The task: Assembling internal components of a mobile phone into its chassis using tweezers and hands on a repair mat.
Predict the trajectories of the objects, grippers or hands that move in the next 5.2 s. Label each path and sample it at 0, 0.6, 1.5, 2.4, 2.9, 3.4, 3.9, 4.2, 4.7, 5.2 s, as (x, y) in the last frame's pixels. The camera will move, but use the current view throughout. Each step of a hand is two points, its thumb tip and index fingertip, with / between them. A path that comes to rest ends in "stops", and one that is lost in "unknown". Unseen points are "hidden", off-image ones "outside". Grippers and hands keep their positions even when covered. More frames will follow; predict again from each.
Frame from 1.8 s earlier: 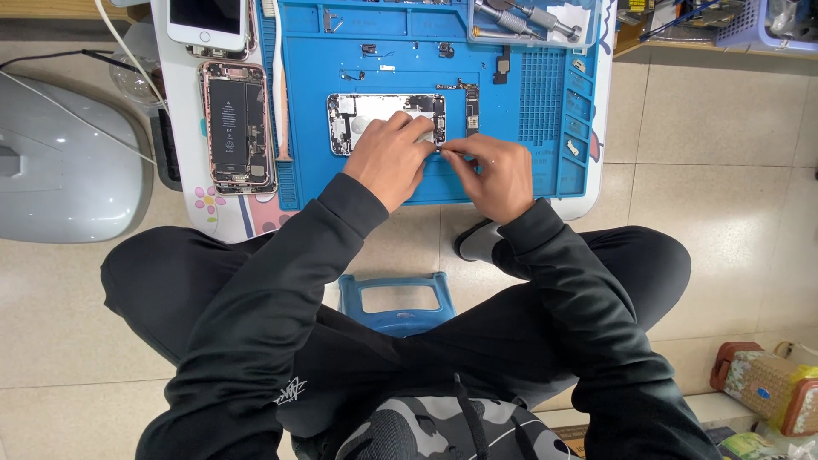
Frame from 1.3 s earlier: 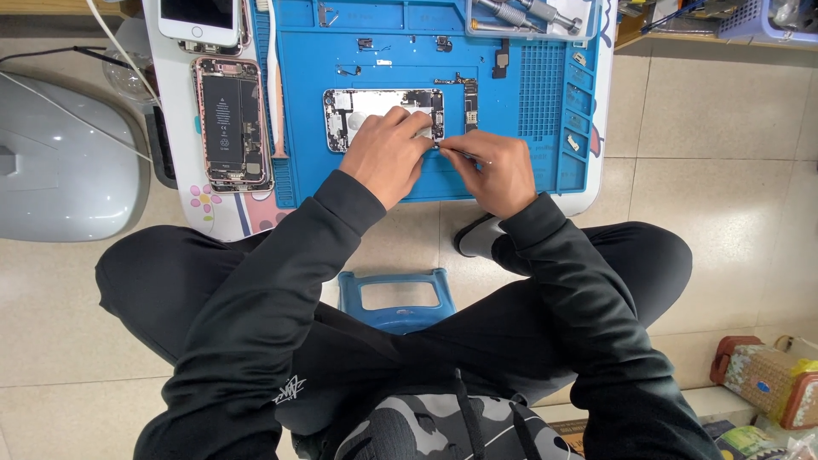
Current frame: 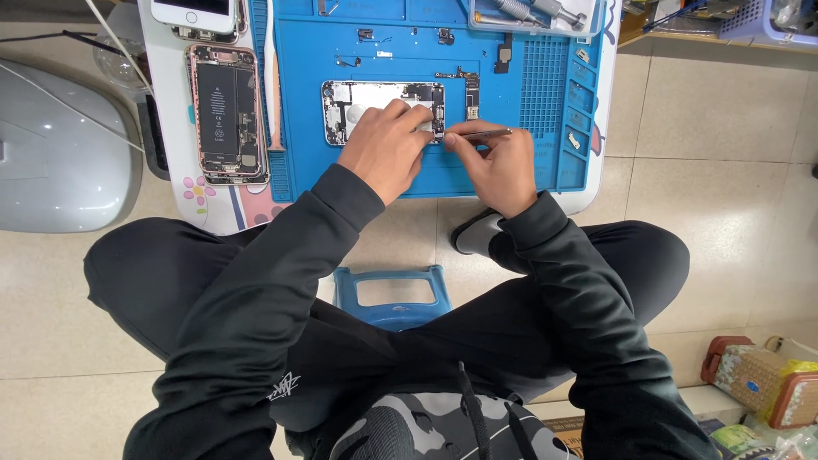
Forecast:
metal tweezers: (478, 134) (463, 155) (496, 120) (493, 112) (482, 147) (480, 145) (441, 142) (402, 152) (390, 155) (389, 156)
left hand: (429, 148)/(430, 139) (426, 146)/(428, 140) (434, 131)/(433, 132) (404, 115)/(412, 118) (411, 119)/(416, 115) (412, 118)/(418, 112) (361, 112)/(381, 97) (355, 131)/(365, 121) (342, 131)/(353, 136) (340, 129)/(354, 134)
right hand: (456, 134)/(447, 133) (448, 141)/(437, 144) (461, 124)/(454, 127) (455, 104)/(458, 92) (439, 126)/(429, 129) (437, 124)/(428, 127) (408, 142)/(411, 139) (373, 161)/(373, 156) (361, 165)/(363, 160) (362, 166)/(362, 162)

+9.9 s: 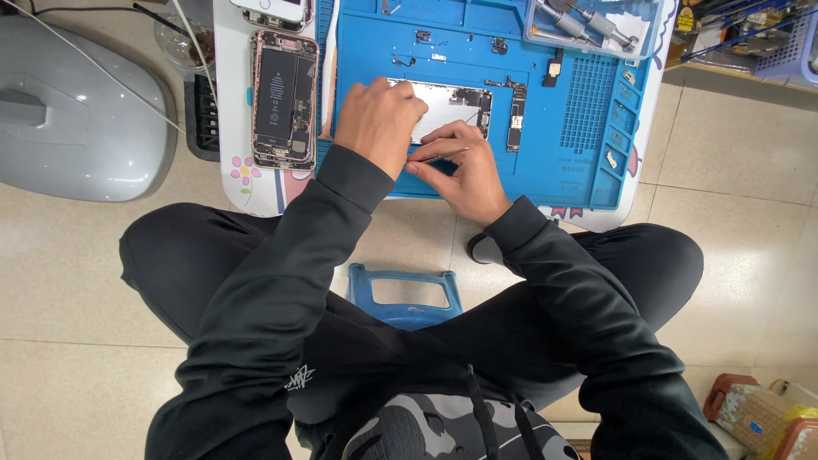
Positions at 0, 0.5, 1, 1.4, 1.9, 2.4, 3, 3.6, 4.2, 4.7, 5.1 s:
left hand: (393, 117)/(405, 131) (391, 119)/(403, 133) (398, 139)/(403, 130) (397, 155)/(409, 132) (392, 143)/(409, 129) (389, 135)/(410, 129) (393, 133)/(407, 132) (392, 121)/(405, 131) stops

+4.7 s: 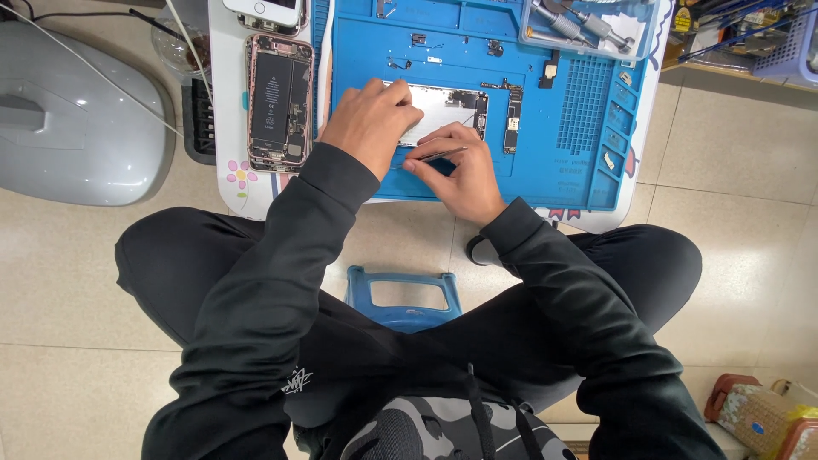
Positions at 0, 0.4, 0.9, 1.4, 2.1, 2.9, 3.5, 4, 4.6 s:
metal tweezers: (435, 156) (433, 156) (435, 158) (450, 150) (504, 137) (507, 138) (507, 136) (507, 133) (520, 126)
left hand: (387, 126)/(401, 135) (385, 127)/(398, 136) (386, 125)/(401, 135) (387, 122)/(403, 131) (456, 141)/(450, 116) (476, 138)/(472, 107) (484, 131)/(478, 92) (479, 132)/(480, 106) (466, 138)/(483, 105)
right hand: (404, 163)/(407, 157) (405, 162)/(406, 156) (406, 164)/(408, 161) (420, 157)/(422, 150) (485, 142)/(489, 123) (484, 138)/(490, 114) (482, 139)/(489, 113) (482, 137)/(492, 105) (497, 105)/(504, 105)

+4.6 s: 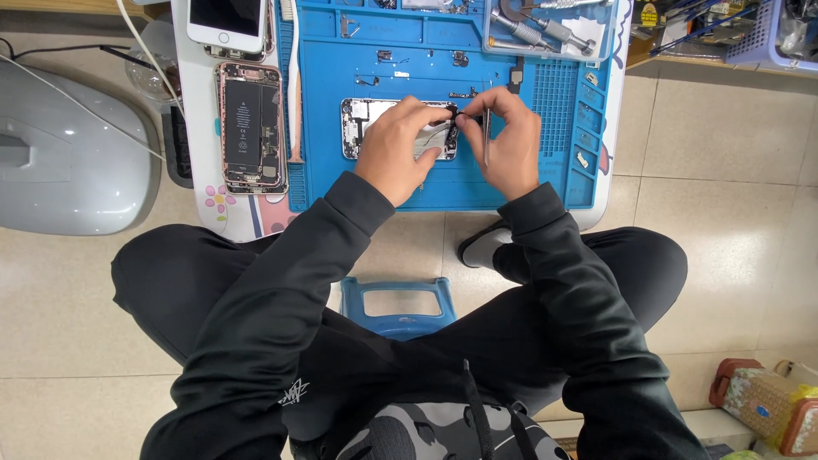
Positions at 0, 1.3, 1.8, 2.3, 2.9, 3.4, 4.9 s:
metal tweezers: (486, 133) (550, 101) (559, 129) (517, 120) (490, 102) (500, 107) (479, 63)
black flex cable assembly: (450, 116) (432, 87) (430, 113) (392, 102) (382, 153) (364, 182) (431, 64)
left hand: (435, 147)/(448, 115) (441, 117)/(414, 108) (447, 133)/(462, 122) (408, 128)/(412, 109) (398, 164)/(395, 143) (377, 188)/(372, 173) (452, 65)/(451, 37)
right hand: (461, 114)/(468, 114) (513, 108)/(532, 45) (557, 143)/(571, 118) (532, 101)/(490, 96) (515, 90)/(483, 72) (512, 97)/(482, 91) (494, 45)/(466, 15)

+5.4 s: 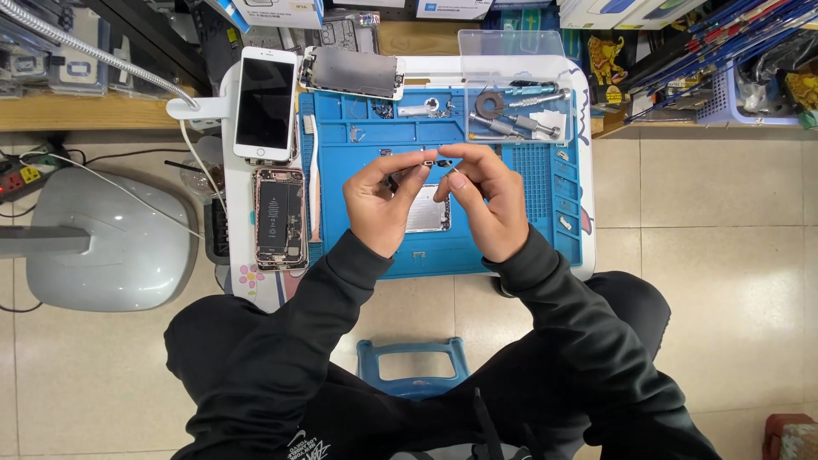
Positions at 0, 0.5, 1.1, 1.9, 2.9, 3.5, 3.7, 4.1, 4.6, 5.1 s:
black flex cable assembly: (412, 174) (421, 182) (422, 182) (424, 185) stops
left hand: (427, 167)/(424, 155) (438, 184)/(431, 168) (437, 181)/(432, 171) (436, 185)/(433, 175) stops
right hand: (454, 173)/(437, 149) (448, 189)/(438, 176) stops

